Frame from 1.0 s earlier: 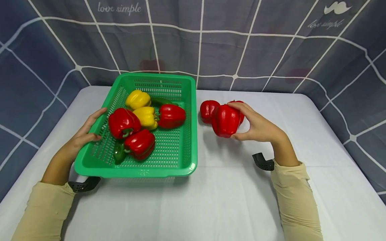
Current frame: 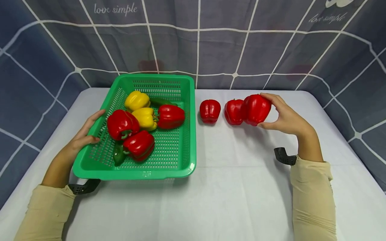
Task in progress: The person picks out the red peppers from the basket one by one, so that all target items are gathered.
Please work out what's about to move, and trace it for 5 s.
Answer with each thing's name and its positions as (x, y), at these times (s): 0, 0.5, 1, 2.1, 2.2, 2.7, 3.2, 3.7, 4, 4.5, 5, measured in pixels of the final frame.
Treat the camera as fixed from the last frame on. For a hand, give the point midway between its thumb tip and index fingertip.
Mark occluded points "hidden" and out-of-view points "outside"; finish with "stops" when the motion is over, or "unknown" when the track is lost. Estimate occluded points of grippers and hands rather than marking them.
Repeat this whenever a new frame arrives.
red bell pepper: (256, 110) (264, 109) (263, 113) (260, 116) (259, 116) (258, 115) (253, 118) stops
right hand: (260, 110) (268, 109) (267, 112) (262, 114) (261, 114) (261, 114) (261, 113) (263, 112) (262, 112) (249, 104) (200, 102)

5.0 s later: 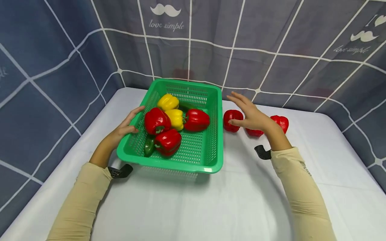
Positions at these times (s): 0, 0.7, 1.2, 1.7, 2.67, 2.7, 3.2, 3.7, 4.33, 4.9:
red bell pepper: (197, 120) (197, 120) (195, 122) (196, 121) (205, 111) (205, 110) (224, 109) (240, 118) (249, 131) (244, 135)
right hand: (228, 109) (192, 113) (194, 121) (194, 119) (203, 108) (204, 107) (223, 105) (240, 113) (249, 128) (244, 132)

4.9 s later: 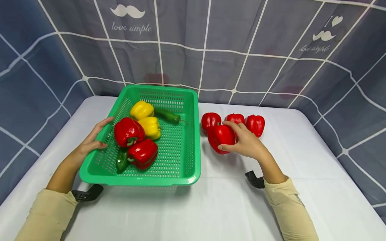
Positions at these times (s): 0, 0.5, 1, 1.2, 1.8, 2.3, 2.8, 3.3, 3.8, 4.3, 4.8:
red bell pepper: (221, 139) (216, 142) (214, 144) (214, 144) (211, 144) (211, 143) (208, 150) stops
right hand: (221, 135) (215, 139) (212, 141) (212, 141) (210, 143) (211, 142) (214, 140) (215, 137) (216, 131) (199, 123) (161, 119)

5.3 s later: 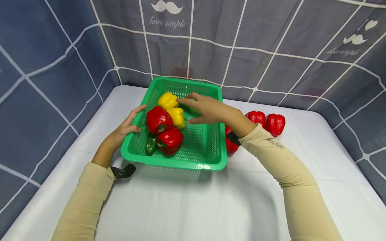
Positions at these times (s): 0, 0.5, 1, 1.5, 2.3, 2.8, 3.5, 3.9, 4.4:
red bell pepper: (159, 120) (159, 120) (159, 120) (158, 122) (160, 121) (171, 110) (210, 105) (236, 109) (258, 120)
right hand: (180, 113) (166, 118) (160, 118) (158, 120) (158, 119) (172, 109) (212, 103) (238, 107) (260, 121)

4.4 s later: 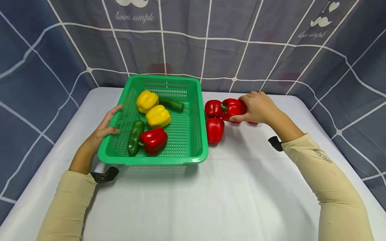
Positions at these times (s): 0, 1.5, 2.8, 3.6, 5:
red bell pepper: (234, 110) (242, 132) (233, 134) stops
right hand: (236, 111) (241, 129) (241, 124) (233, 106) (212, 95)

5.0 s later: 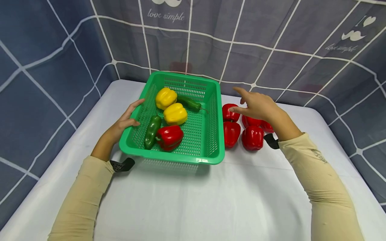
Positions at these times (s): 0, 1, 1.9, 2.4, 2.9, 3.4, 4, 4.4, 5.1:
red bell pepper: (170, 138) (170, 138) (170, 138) (169, 139) (173, 140) (174, 142) (183, 132) (190, 124) (223, 111)
right hand: (232, 99) (196, 108) (171, 136) (171, 137) (172, 139) (173, 141) (183, 132) (190, 124) (226, 110)

